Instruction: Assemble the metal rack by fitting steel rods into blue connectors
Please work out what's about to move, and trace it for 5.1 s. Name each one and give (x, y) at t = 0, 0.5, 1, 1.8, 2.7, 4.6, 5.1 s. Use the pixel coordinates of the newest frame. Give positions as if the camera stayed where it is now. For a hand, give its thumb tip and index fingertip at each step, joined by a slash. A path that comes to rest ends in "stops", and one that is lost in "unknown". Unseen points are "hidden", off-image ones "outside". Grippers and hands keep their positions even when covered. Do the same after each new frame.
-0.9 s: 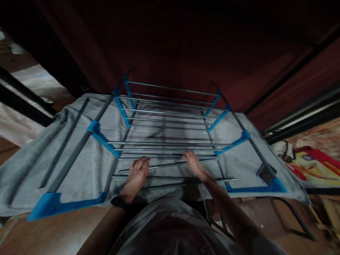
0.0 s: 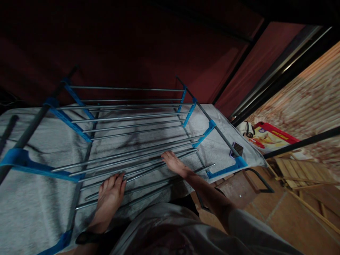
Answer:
metal rack with blue connectors: (141, 135) (141, 135) (141, 135) (141, 135) (141, 135) (141, 135) (139, 142)
left hand: (124, 181)/(123, 174) (124, 182)/(124, 173) (124, 182)/(123, 173) (124, 182)/(123, 173) (124, 182)/(123, 173) (94, 180)/(86, 183) (85, 184)/(84, 182)

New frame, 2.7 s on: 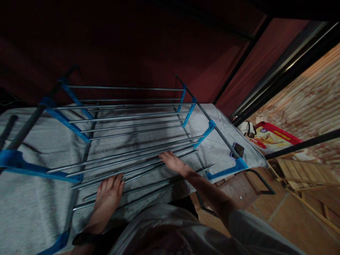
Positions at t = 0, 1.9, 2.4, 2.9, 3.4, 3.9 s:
steel rod: (141, 166) (149, 163) (149, 162) (151, 162) (148, 161) (141, 161)
left hand: (122, 182)/(121, 173) (91, 181)/(83, 184) (82, 185)/(81, 183) (81, 185)/(83, 182) (80, 182)/(83, 182) (83, 180)/(80, 184)
right hand: (161, 160)/(159, 159) (162, 160)/(160, 159) (162, 160)/(160, 159) (162, 160)/(160, 159) (162, 160)/(160, 158) (178, 158)/(174, 157)

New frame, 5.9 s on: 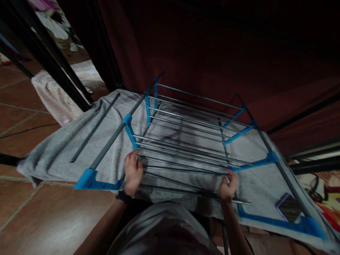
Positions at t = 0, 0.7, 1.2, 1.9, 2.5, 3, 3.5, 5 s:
steel rod: (182, 170) (181, 173) (188, 174) (202, 168) (204, 164) (207, 162) (208, 158) (189, 144)
left hand: (139, 161)/(141, 152) (163, 172)/(168, 170) (161, 173)/(166, 168) (168, 172)/(173, 164) (169, 168)/(175, 160) (170, 166)/(176, 157) (176, 158)/(178, 152) (178, 144)/(181, 140)
right hand: (224, 178)/(227, 171) (199, 176)/(195, 173) (203, 177)/(200, 173) (214, 164)/(211, 159) (216, 163)/(212, 158) (218, 163)/(213, 158) (234, 164)/(231, 156) (200, 151)/(193, 142)

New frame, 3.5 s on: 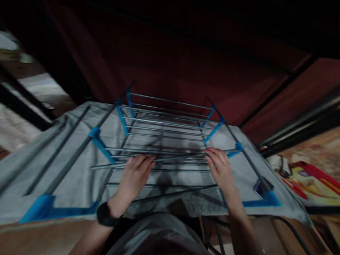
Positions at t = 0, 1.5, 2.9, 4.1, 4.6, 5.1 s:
steel rod: (173, 159) (162, 147) (175, 147) stops
left hand: (153, 165)/(155, 159) (153, 151)/(156, 146) (96, 150)/(104, 138) (99, 134)/(99, 138) (101, 136)/(97, 133) (104, 136)/(98, 132)
right hand: (207, 160)/(204, 153) (177, 154)/(169, 146) (184, 152)/(168, 146) stops

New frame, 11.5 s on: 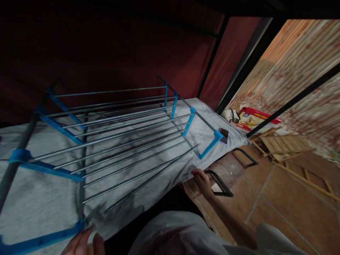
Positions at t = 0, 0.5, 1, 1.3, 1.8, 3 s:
steel rod: (159, 172) (157, 176) (154, 174) (146, 179) (151, 175) (150, 173)
right hand: (196, 175)/(193, 175) (178, 167)/(171, 162) (174, 165)/(169, 165) (168, 171)/(164, 169) (172, 168)/(168, 165) (170, 165)/(168, 163)

